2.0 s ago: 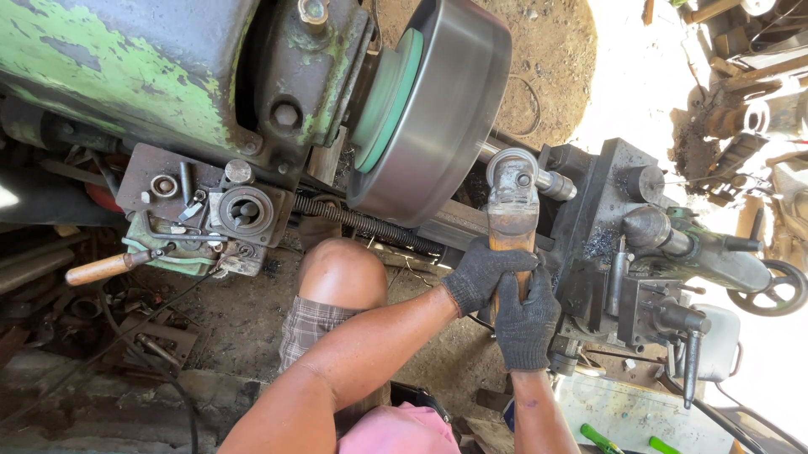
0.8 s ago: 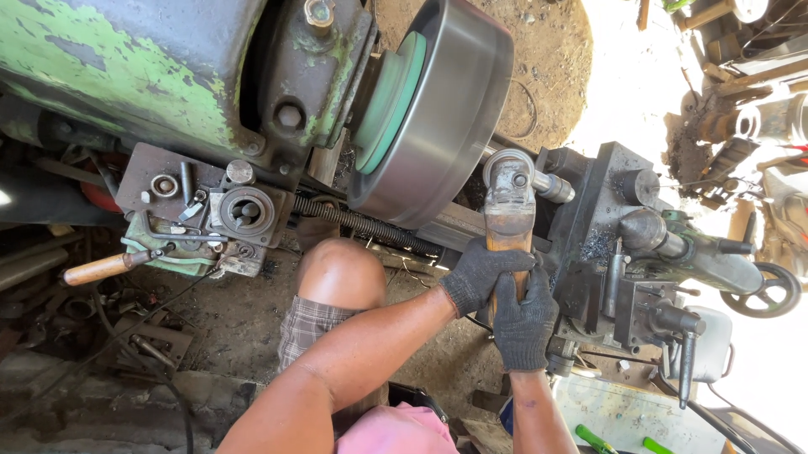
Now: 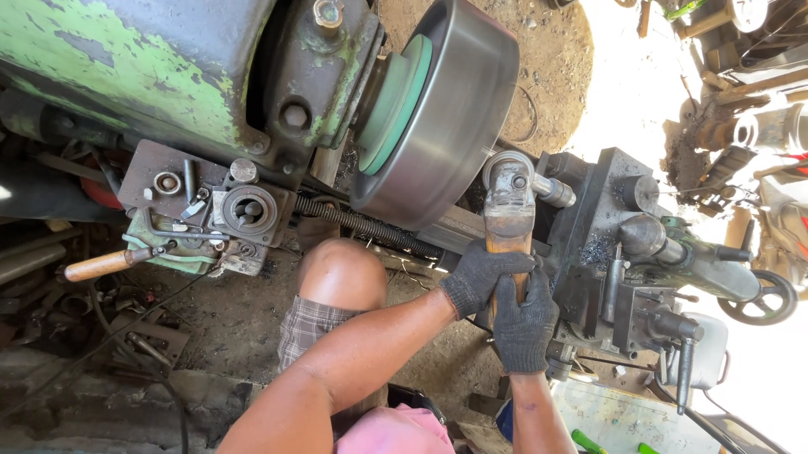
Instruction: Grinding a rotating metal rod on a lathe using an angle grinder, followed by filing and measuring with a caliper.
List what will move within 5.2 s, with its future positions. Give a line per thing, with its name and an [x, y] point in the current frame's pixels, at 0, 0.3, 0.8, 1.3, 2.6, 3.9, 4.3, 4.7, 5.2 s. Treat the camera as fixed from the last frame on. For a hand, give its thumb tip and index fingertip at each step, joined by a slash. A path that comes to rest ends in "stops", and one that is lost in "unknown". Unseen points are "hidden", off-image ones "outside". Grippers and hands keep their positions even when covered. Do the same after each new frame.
orange angle grinder: [509, 228] [508, 229] [506, 228] [503, 226] [499, 225] [498, 225] [523, 237] [545, 314] [539, 393]
left hand: [539, 262]/[531, 251] [537, 260]/[530, 250] [534, 261]/[527, 251] [533, 260]/[525, 248] [531, 258]/[523, 246] [529, 256]/[521, 243] [545, 277]/[543, 258] [558, 347]/[567, 330] [546, 426]/[560, 408]
right hand: [508, 268]/[515, 270] [507, 266]/[513, 277] [506, 268]/[512, 277] [504, 267]/[513, 268] [500, 262]/[510, 266] [500, 261]/[514, 256] [504, 291]/[523, 275] [516, 375]/[533, 365] outside/[483, 419]

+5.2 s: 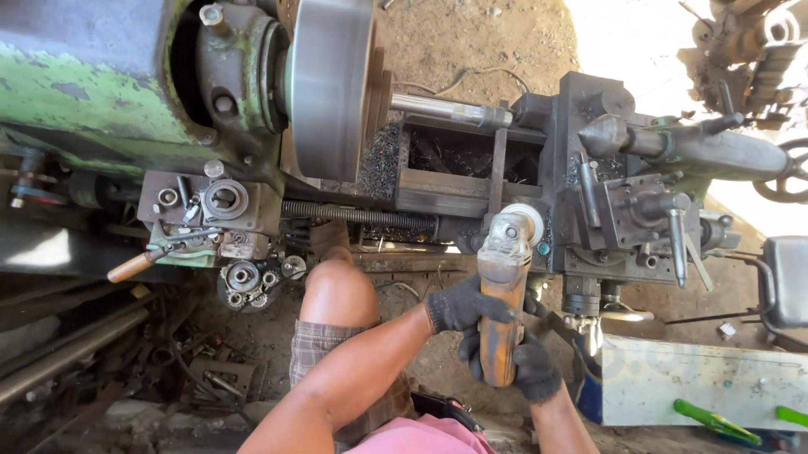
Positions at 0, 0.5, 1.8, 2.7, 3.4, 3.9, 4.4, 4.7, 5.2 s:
orange angle grinder: [504, 290] [517, 318] [469, 152] [474, 160] stops
left hand: [516, 317]/[533, 302] [404, 300]/[406, 290] [119, 2]/outside outside/[112, 3] outside outside outside outside outside
right hand: [517, 353]/[468, 336] [494, 364]/[494, 350] [443, 171]/[482, 164] [622, 195]/[695, 144] [645, 187]/[671, 170] [693, 168]/[684, 172] [658, 185]/[675, 171] [642, 182]/[654, 190] [658, 182]/[666, 175]

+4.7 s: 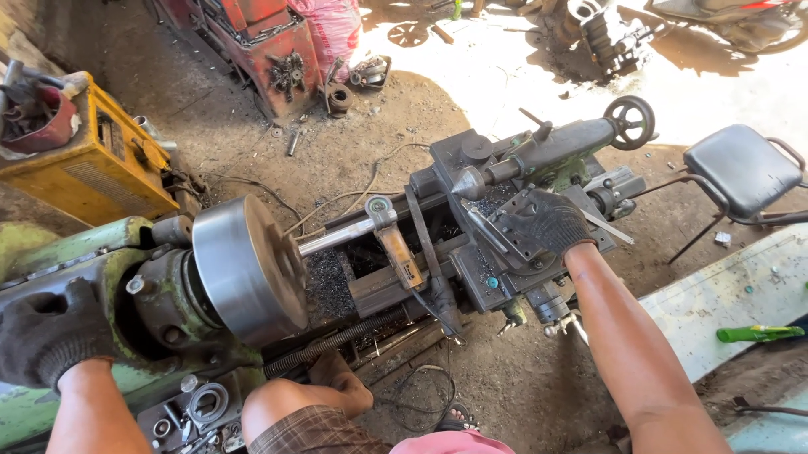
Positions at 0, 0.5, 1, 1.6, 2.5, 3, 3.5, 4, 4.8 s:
left hand: [76, 277]/[67, 301] [77, 278]/[65, 297] [78, 276]/[65, 296] [73, 277]/[68, 302] [71, 275]/[68, 301] [75, 284]/[71, 298] [97, 262]/[72, 318] [284, 216]/[214, 207] [291, 235]/[220, 198]
right hand: [499, 219]/[514, 218] [512, 212]/[513, 204] [509, 215]/[511, 209] [504, 218]/[512, 207] [503, 216]/[513, 207] [507, 214]/[513, 209] [503, 220]/[519, 220] [495, 212]/[520, 205] [366, 241]/[373, 226]

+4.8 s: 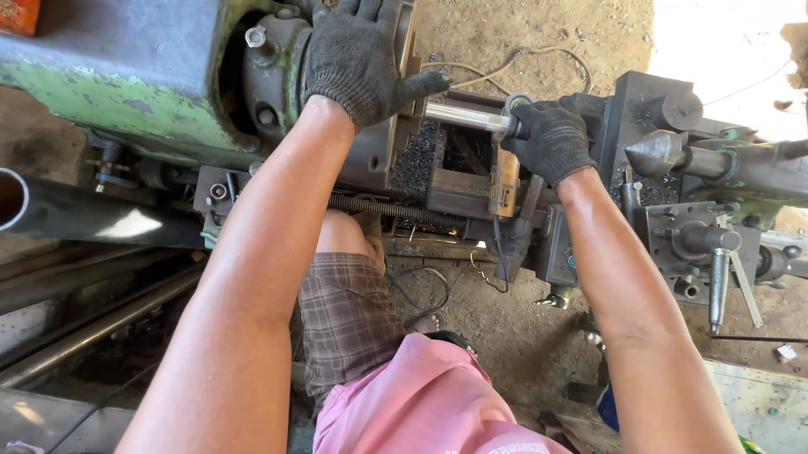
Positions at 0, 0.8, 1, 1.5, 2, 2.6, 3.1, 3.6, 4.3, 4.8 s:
steel vernier caliper: [744, 284] [744, 284] [744, 284] [744, 284] [744, 284] [744, 284] [744, 284] [633, 232] [498, 168] [478, 165]
round steel lathe chuck: [383, 101] [380, 85] [378, 82] [379, 78] [370, 82] [386, 93] [379, 92] [379, 97] stops
left hand: [448, 86]/outside [430, 132]/[382, 44] [431, 132]/[378, 42] [431, 126]/[380, 37] [426, 128]/[384, 44] [440, 110]/[399, 39] [413, 94]/[389, 24] [409, 82]/[391, 15] [402, 74]/[398, 18] [399, 73]/[391, 13]
right hand: [500, 140]/[520, 129] [471, 150]/[486, 134] [484, 124]/[481, 124] [444, 151]/[470, 124] [482, 143]/[477, 118] [807, 350]/outside unknown

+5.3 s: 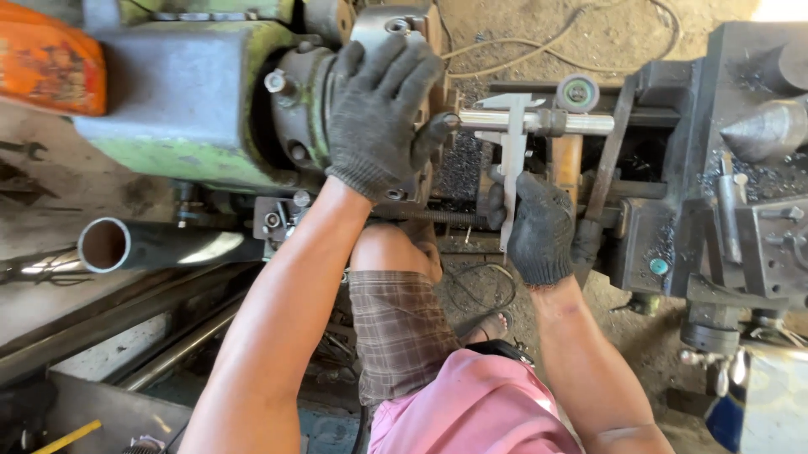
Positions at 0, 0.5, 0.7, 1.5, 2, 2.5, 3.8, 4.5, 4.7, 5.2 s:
steel vernier caliper: [514, 158] [570, 146] [544, 164] [524, 157] [524, 157] [523, 154] [462, 170] stops
left hand: [449, 114]/[440, 59] [438, 103]/[427, 96] [423, 79]/[403, 39] [425, 78]/[404, 33] [425, 83]/[403, 37] [426, 82]/[401, 36] [431, 95]/[403, 42] stops
right hand: [522, 177]/[490, 177] [570, 173]/[551, 170] [552, 180]/[540, 170] [528, 171]/[506, 179] [527, 169]/[504, 181] [523, 169]/[504, 182] [467, 196]/[520, 201] stops

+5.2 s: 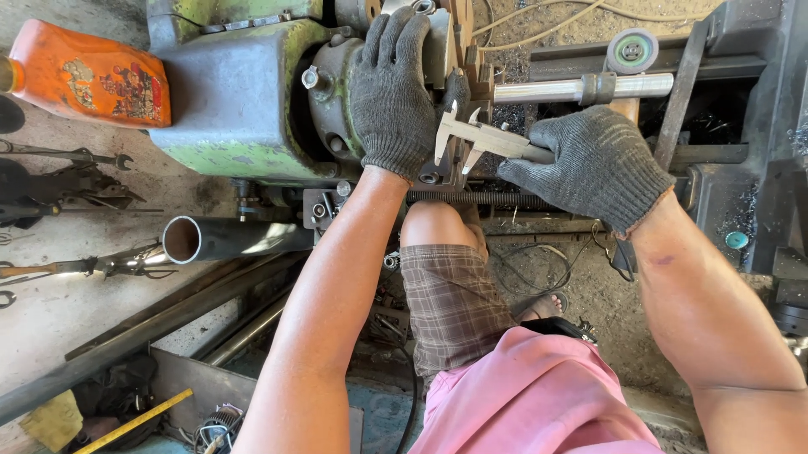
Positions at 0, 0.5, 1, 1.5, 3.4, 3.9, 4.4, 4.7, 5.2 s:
steel vernier caliper: [499, 143] [498, 143] outside outside hidden hidden hidden outside outside
round steel lathe chuck: [443, 88] [443, 87] [467, 83] [454, 99] [423, 110] [425, 105] [432, 103] [421, 99] [427, 95]
left hand: [457, 69]/[424, 19] [459, 69]/[424, 20] [463, 52]/[445, 23] [459, 67]/[440, 36] [448, 70]/[412, 27] [447, 68]/[416, 39] [452, 51]/[427, 34] [447, 59]/[416, 38] [460, 50]/[405, 2]
right hand: [503, 166]/[558, 167] [501, 166]/[556, 168] outside outside [562, 125]/[588, 98] [543, 122]/[559, 76] [538, 134]/[548, 73] [566, 88]/[565, 101] [567, 133]/[624, 46]

